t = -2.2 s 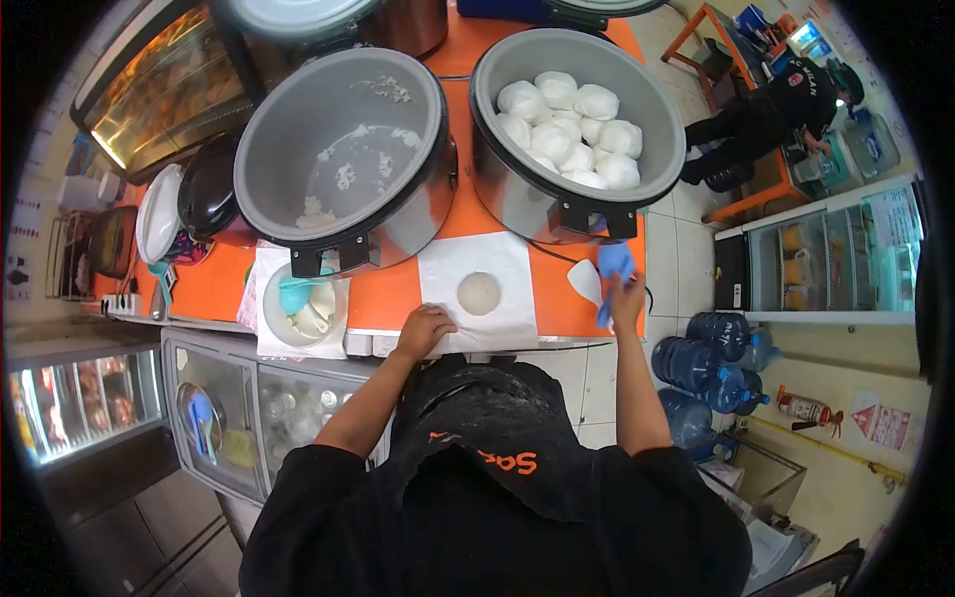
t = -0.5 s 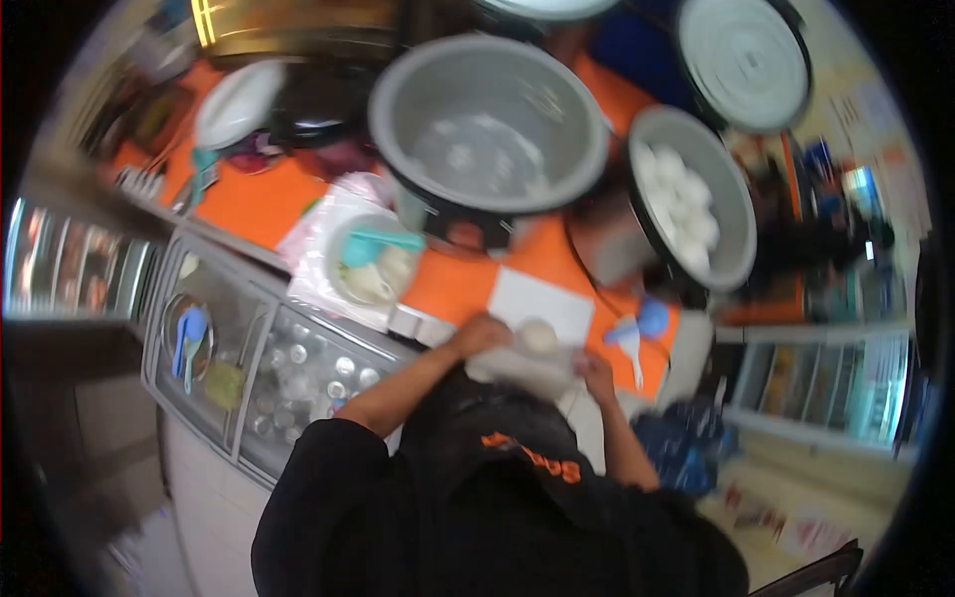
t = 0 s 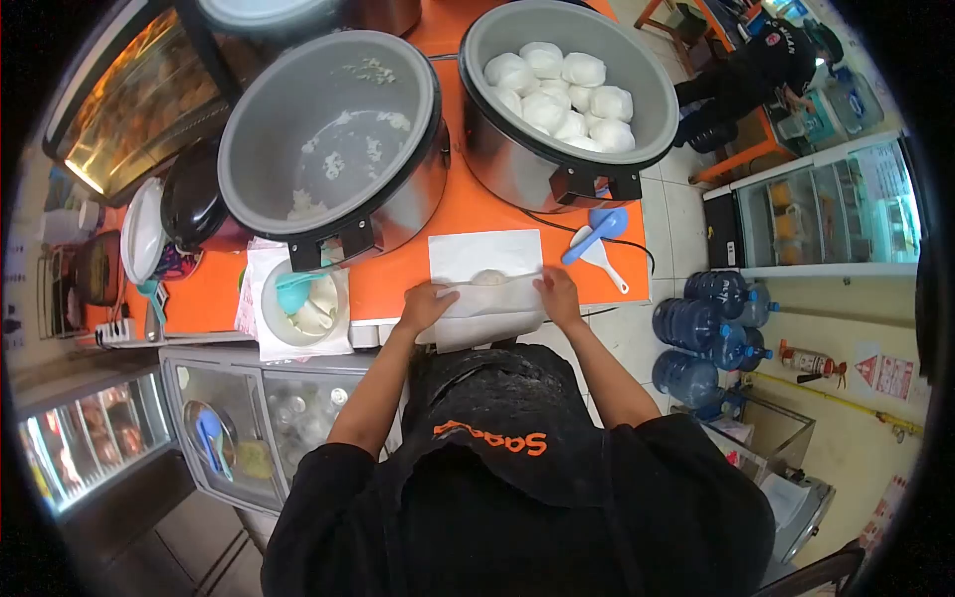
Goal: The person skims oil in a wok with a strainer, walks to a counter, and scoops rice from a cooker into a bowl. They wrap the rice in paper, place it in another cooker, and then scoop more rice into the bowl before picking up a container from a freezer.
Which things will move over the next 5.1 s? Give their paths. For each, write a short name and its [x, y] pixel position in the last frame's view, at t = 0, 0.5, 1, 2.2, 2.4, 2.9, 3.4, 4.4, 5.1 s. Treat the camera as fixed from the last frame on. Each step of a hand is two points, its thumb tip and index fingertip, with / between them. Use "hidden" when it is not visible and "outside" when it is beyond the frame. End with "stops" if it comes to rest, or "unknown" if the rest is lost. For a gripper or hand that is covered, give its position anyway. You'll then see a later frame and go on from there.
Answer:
rice portion with white paper wrapper: [488, 291] [495, 281] [496, 272] [491, 274] [493, 281] [491, 289] [486, 283] [484, 284] [504, 279]
left hand: [457, 296]/[450, 292] [472, 258]/[473, 238] [478, 254]/[476, 244] [471, 270]/[475, 266] [471, 285]/[475, 280] [476, 309]/[474, 295] [468, 297]/[463, 273] [472, 303]/[473, 272] [475, 282]/[499, 245]
right hand: [537, 278]/[544, 274] [506, 325]/[499, 303] [510, 264]/[509, 240] [521, 263]/[516, 259] [526, 282]/[517, 277] [518, 297]/[511, 288] [513, 286]/[507, 275] [501, 281]/[502, 277] [525, 246]/[493, 247]

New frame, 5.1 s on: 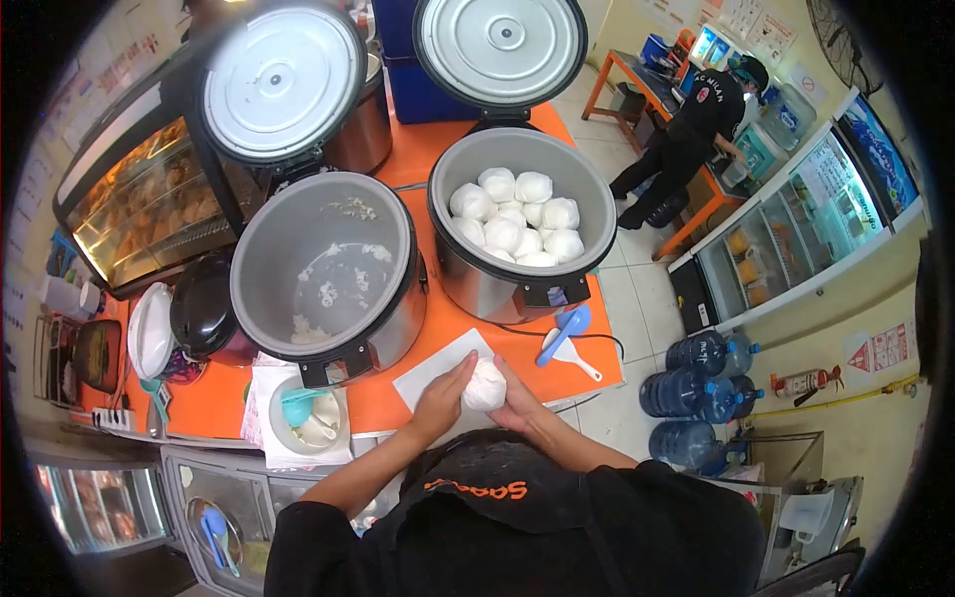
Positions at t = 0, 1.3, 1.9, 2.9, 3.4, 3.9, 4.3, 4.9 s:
blue plastic rice scoop: [567, 330] [567, 330] [561, 318] [196, 346] [201, 387] [177, 353] [246, 233] [309, 275]
white rice paddle: [569, 352] [569, 352] [572, 346] [296, 317] [300, 309] [311, 276] [328, 259] [444, 292]
rice portion with white paper wrapper: [483, 385] [525, 210] stops
stack of white paper sheets: [439, 373] [471, 373] [449, 382] stops
left hand: [459, 390]/[475, 358] [473, 408]/[444, 356] [555, 343]/[550, 328] [210, 393]/[221, 396] [222, 427]/[232, 428] [200, 393]/[207, 386] [241, 258]/[240, 254] [294, 313]/[291, 308]
right hand: [497, 355]/[471, 360] [619, 299]/[606, 301] [580, 363]/[585, 359] [331, 310]/[336, 310] [317, 296]/[321, 295] [335, 266]/[339, 259] [375, 269]/[359, 253] [457, 322]/[456, 305]

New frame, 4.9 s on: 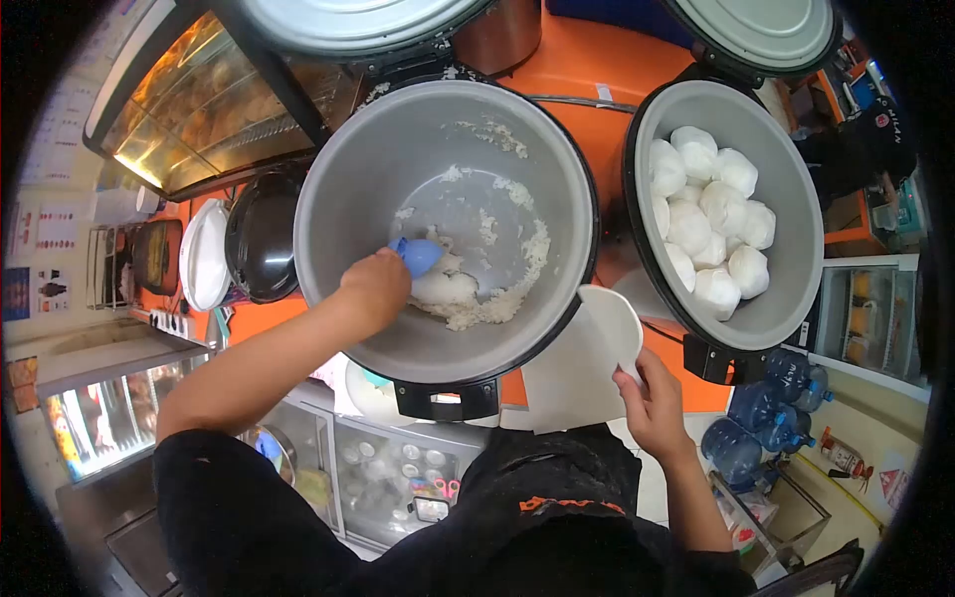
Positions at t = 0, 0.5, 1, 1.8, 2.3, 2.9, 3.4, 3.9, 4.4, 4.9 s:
blue plastic rice scoop: [416, 257] [421, 302] [419, 220] [434, 197] [416, 240] [474, 250] hidden [41, 423] [49, 426] [64, 398]
white rice paddle: [616, 331] [606, 287] [593, 270] [599, 255] [601, 256] [598, 240] [452, 229] [406, 249] [387, 252] [391, 208]
left hand: [388, 287]/[384, 274] [434, 299]/[430, 297] [417, 249]/[416, 251] [467, 299]/[471, 291] [410, 282]/[422, 268] [434, 299]/[442, 297] [420, 331]/[435, 304] [381, 339]/[396, 310] [372, 335]/[383, 301] [363, 344]/[369, 306]
right hand: [620, 378]/[625, 351] [590, 346]/[607, 301] [579, 331]/[601, 275] [561, 337]/[606, 258] [562, 339]/[607, 259] [584, 326]/[617, 247] [531, 306]/[486, 241] [490, 321]/[440, 259] [475, 324]/[416, 261] [459, 276]/[417, 226]

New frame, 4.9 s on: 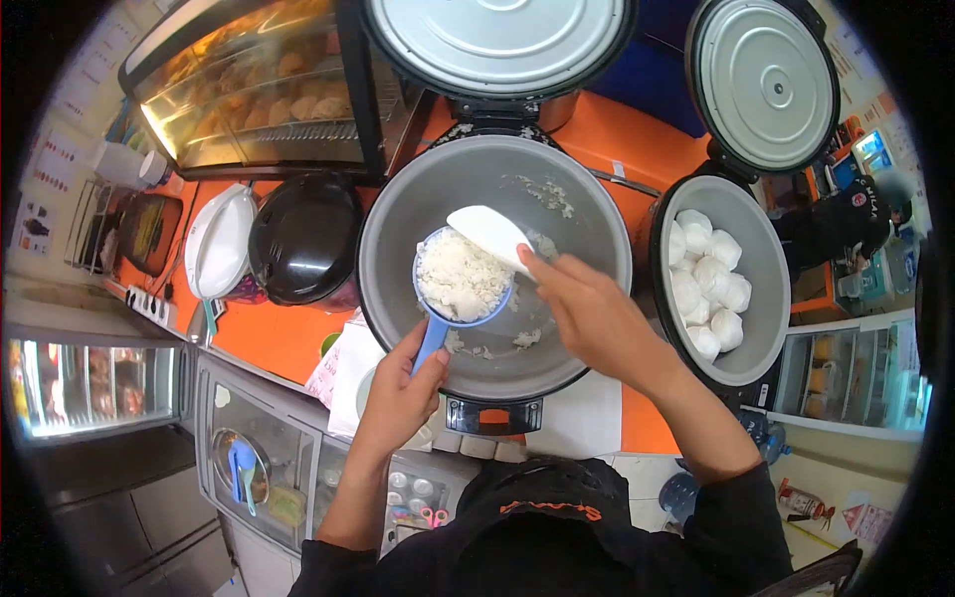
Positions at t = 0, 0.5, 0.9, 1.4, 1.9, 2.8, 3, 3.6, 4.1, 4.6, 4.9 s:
blue plastic rice scoop: [458, 287] [377, 291] [362, 309] [357, 309] [354, 310] [355, 307] [362, 308] [470, 286] [482, 280] [472, 287] [455, 289]
white rice paddle: [495, 237] [501, 216] [529, 325] [493, 277] [477, 331] [466, 333] [476, 328] [504, 242] [504, 200] [477, 222] [479, 213]
left hand: [447, 353]/[443, 321] [374, 359]/[367, 329] [356, 371]/[353, 344] [351, 363]/[351, 342] [351, 363]/[354, 345] [353, 364]/[354, 344] [355, 367]/[354, 342] [467, 350]/[466, 323] [472, 352]/[474, 339] [468, 355]/[471, 342] [455, 358]/[457, 336]
right hand: [554, 303]/[526, 258] [519, 217]/[525, 217] [523, 296]/[522, 289] [498, 249]/[500, 248] [474, 318]/[489, 309] [480, 313]/[484, 310] [490, 305]/[498, 306] [563, 350]/[541, 290] [580, 307]/[563, 243] [545, 322]/[531, 265] [559, 331]/[541, 271]

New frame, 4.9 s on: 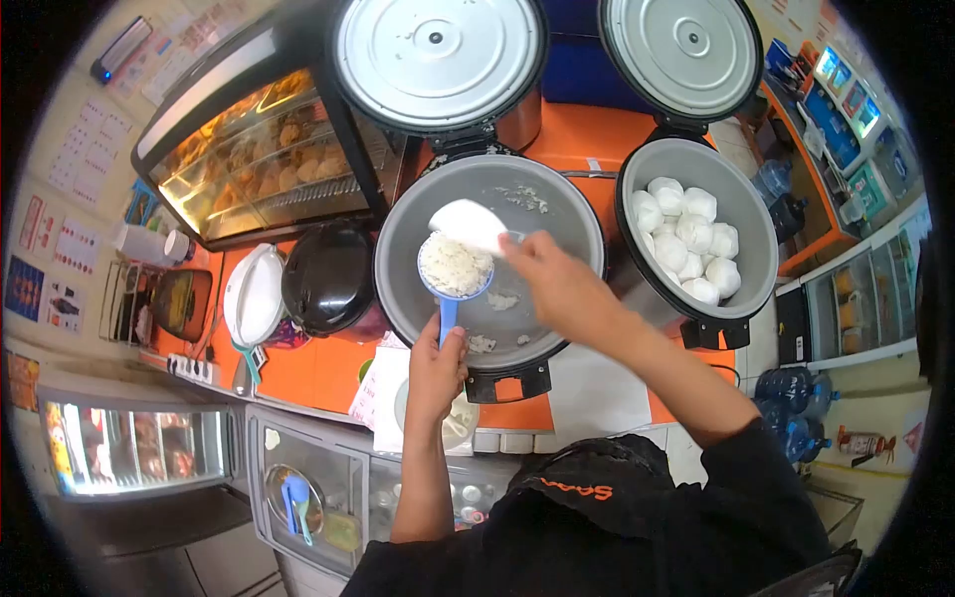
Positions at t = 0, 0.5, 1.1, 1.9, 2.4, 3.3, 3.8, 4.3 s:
blue plastic rice scoop: [454, 275] [451, 277] [439, 297] [353, 451] [393, 465] [401, 433] [404, 486] [416, 488]
white rice paddle: [473, 227] [484, 214] [476, 220] [508, 274] [508, 274] [508, 274] [508, 274] hidden
teal scoop and cream paddle: [429, 395] [429, 395] [429, 395] [429, 395] [421, 405] [557, 441] [549, 413] [539, 411]
left hand: [463, 328]/[464, 314] [458, 336]/[456, 317] [452, 356]/[453, 338] [380, 487]/[376, 469] [415, 494]/[406, 479] [421, 470]/[387, 455] [424, 504]/[423, 500] [377, 535]/[357, 562]
right hand: [538, 285]/[510, 240] [537, 276]/[509, 237] [527, 289]/[501, 253] [510, 437]/[497, 430] [451, 423]/[422, 381] [594, 462]/[586, 419] [580, 425]/[566, 393] [571, 415]/[558, 393]

